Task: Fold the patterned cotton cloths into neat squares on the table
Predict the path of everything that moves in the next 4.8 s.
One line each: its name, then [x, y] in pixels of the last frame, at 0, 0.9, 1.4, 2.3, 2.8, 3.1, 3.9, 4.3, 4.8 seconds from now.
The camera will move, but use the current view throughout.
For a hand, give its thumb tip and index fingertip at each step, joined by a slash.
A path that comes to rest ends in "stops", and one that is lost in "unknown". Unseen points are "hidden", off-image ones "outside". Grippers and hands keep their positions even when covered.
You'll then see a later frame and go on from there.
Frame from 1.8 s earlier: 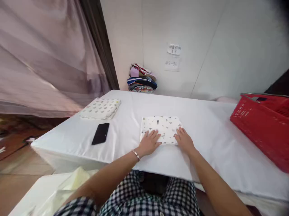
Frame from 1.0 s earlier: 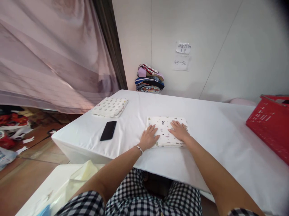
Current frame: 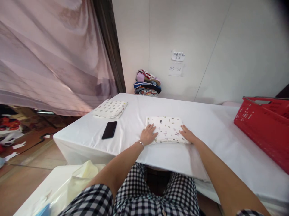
white cloth with small colorful prints: [166, 130] [166, 130] [165, 132] [165, 130] [178, 134] [167, 141] [165, 140] stops
left hand: [157, 133]/[156, 127] [148, 134]/[147, 128] [140, 143]/[149, 136] [146, 140]/[153, 133] [151, 123]/[152, 113] [149, 127]/[144, 125] [147, 126]/[146, 127] stops
right hand: [180, 131]/[180, 125] [190, 142]/[185, 138] [192, 148]/[183, 141] [188, 138]/[184, 131] [203, 108]/[204, 103] [182, 121]/[181, 120] [177, 122]/[178, 124] [156, 131]/[156, 124] [173, 123]/[176, 119]

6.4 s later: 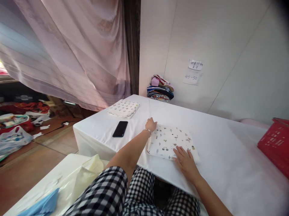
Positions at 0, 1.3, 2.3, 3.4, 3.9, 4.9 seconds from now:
white cloth with small colorful prints: [172, 142] [171, 142] [182, 143] [181, 147] [183, 143] [183, 143]
left hand: [157, 122]/[155, 118] [152, 137]/[149, 133] [165, 141]/[166, 135] [173, 145]/[172, 137] [166, 139]/[164, 134] [168, 139]/[164, 138]
right hand: [175, 159]/[173, 150] [192, 158]/[192, 152] [166, 173]/[164, 161] [183, 153]/[184, 145] [189, 157]/[192, 151] [180, 150]/[178, 145]

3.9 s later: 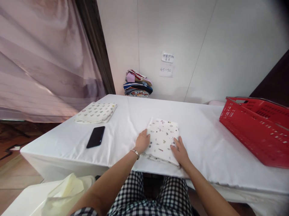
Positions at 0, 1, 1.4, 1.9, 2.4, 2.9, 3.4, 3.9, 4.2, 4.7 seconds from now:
left hand: [149, 135]/[147, 130] [150, 134]/[147, 134] [151, 133]/[148, 136] [150, 126]/[148, 128] [150, 123]/[148, 125] [150, 120]/[147, 124] [149, 121]/[147, 122] [157, 133]/[156, 127] [156, 132]/[155, 127] [155, 131]/[152, 126]
right hand: [172, 145]/[174, 139] [162, 141]/[161, 137] [150, 153]/[149, 142] [148, 158]/[144, 147] [149, 158]/[144, 150] [150, 158]/[144, 150] [148, 160]/[143, 150] [148, 164]/[142, 158] [162, 139]/[157, 135] [159, 128]/[161, 123]

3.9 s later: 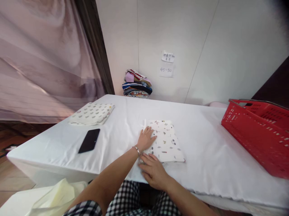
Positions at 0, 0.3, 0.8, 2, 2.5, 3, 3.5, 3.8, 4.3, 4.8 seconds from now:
left hand: [155, 137]/[154, 131] [154, 136]/[153, 131] [153, 135]/[150, 129] [147, 136]/[144, 129] [146, 134]/[142, 128] [144, 127]/[146, 126] [144, 129]/[146, 125] [143, 128]/[145, 125] [153, 136]/[155, 131] [153, 137]/[154, 132]
right hand: [144, 174]/[138, 167] [159, 145]/[155, 140] [157, 131]/[160, 127] [179, 148]/[178, 140] [160, 154]/[159, 145] [160, 161]/[157, 148] [161, 163]/[157, 152] [163, 166]/[157, 155] [162, 164]/[157, 154] [162, 164]/[159, 153]

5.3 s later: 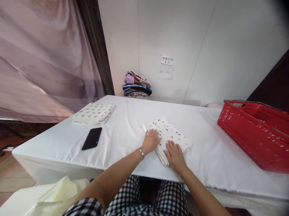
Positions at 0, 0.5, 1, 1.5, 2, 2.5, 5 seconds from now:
left hand: [160, 139]/[159, 134] [161, 144]/[162, 139] [160, 145]/[162, 139] [154, 142]/[150, 133] [155, 134]/[151, 136] [159, 133]/[155, 137] [160, 158]/[161, 155]
right hand: [166, 151]/[166, 144] [177, 142]/[176, 137] [179, 138]/[180, 133] [180, 143]/[182, 137] [177, 136]/[180, 133] [175, 138]/[175, 136] [199, 148]/[194, 148]

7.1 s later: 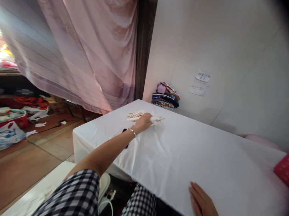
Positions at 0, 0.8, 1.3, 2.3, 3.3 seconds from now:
white cloth with gray motifs: [145, 118] [191, 169] [194, 167] [195, 163] [185, 173]
left hand: [150, 122]/[153, 119] [171, 172]/[170, 173] [176, 157]/[175, 154] [164, 142]/[162, 142] [216, 191]/[214, 178]
right hand: [191, 200]/[188, 188] [204, 202]/[202, 186] [214, 157]/[212, 153] [219, 178]/[215, 174] [205, 186]/[199, 184]

